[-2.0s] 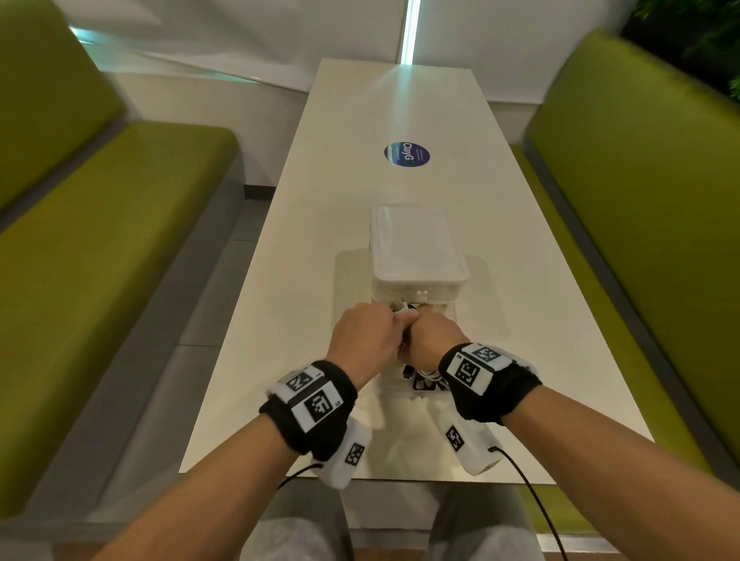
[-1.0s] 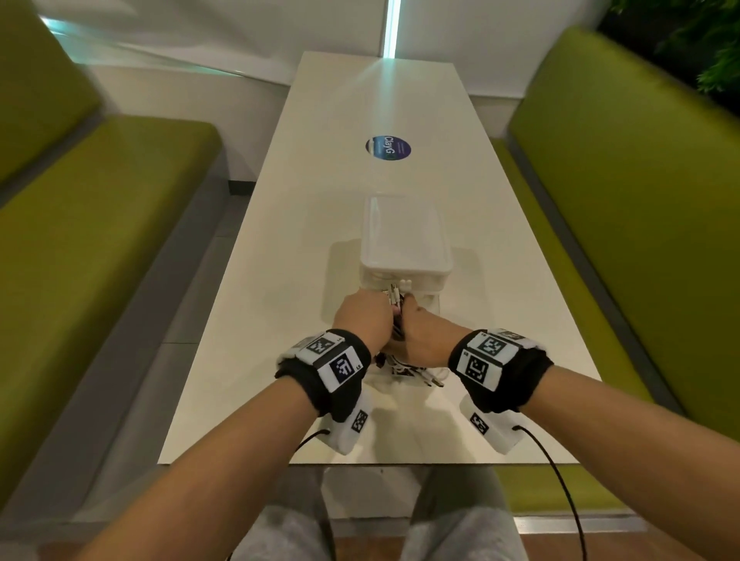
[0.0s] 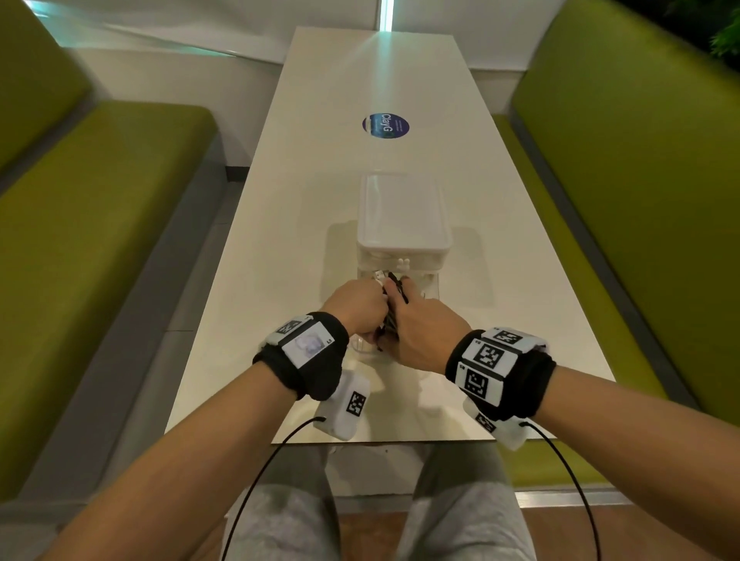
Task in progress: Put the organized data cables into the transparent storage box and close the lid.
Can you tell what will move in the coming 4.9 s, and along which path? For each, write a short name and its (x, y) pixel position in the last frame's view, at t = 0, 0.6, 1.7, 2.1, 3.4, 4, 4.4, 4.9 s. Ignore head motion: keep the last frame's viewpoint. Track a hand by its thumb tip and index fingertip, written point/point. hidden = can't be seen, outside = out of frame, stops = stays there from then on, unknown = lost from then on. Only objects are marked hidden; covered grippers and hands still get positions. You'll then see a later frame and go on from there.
left hand: (373, 320)/(370, 327) (374, 296)/(371, 302) (386, 303)/(388, 320) (384, 308)/(386, 324) (389, 301)/(388, 318) (379, 302)/(380, 314) stops
right hand: (372, 333)/(386, 275) (376, 335)/(380, 282) (381, 333)/(383, 281) (382, 336)/(384, 277) (388, 340)/(401, 285) (405, 329)/(403, 274) (412, 325)/(411, 274) (404, 335)/(401, 260)

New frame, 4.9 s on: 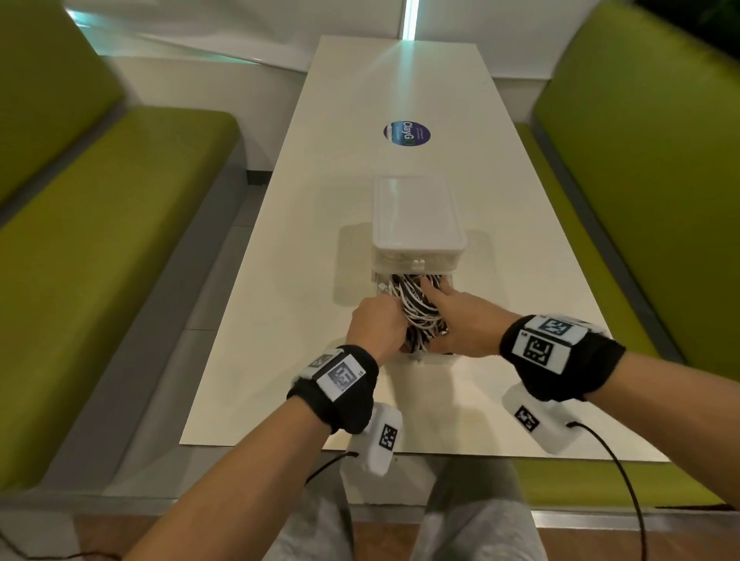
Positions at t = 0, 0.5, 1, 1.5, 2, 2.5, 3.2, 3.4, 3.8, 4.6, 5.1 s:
bundle of black and white data cables: (416, 309) (416, 307) (418, 306) (416, 301) (417, 302) (414, 297) (415, 300) (411, 300) (409, 297) (413, 273) (413, 273)
transparent storage box drawer: (416, 318) (416, 318) (416, 318) (416, 318) (416, 318) (416, 318) (416, 318) (416, 318) (416, 318) (420, 288) (416, 280)
left hand: (397, 310)/(396, 321) (408, 302)/(409, 280) (411, 302)/(403, 309) (398, 323)/(396, 271) (393, 330)/(405, 284) (418, 325)/(409, 283) (411, 348)/(395, 282) (419, 307)/(419, 255) (385, 245)/(400, 227) (401, 304)/(400, 222) (386, 295)/(400, 220)
right hand: (422, 344)/(421, 268) (428, 336)/(422, 276) (411, 317)/(423, 284) (412, 305)/(418, 270) (429, 324)/(420, 269) (417, 341)/(425, 296) (427, 354)/(408, 296) (420, 346)/(411, 300) (434, 349)/(410, 299) (420, 317)/(432, 230) (422, 300)/(430, 234)

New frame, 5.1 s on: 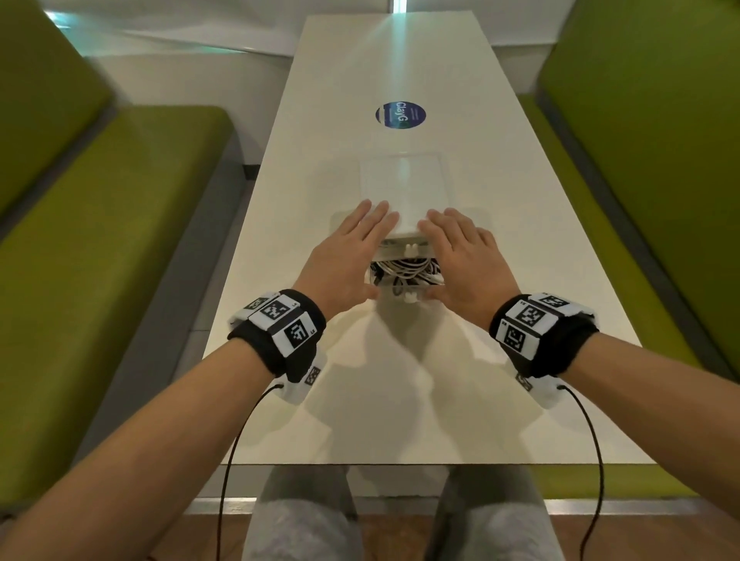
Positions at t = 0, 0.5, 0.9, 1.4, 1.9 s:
left hand: (381, 294)/(391, 213) (372, 278)/(388, 214) (379, 280)/(382, 206) (392, 268)/(364, 235) (387, 271)/(367, 231)
right hand: (420, 297)/(424, 226) (429, 284)/(427, 231) (434, 278)/(452, 204) (433, 263)/(446, 209) (434, 263)/(451, 217)

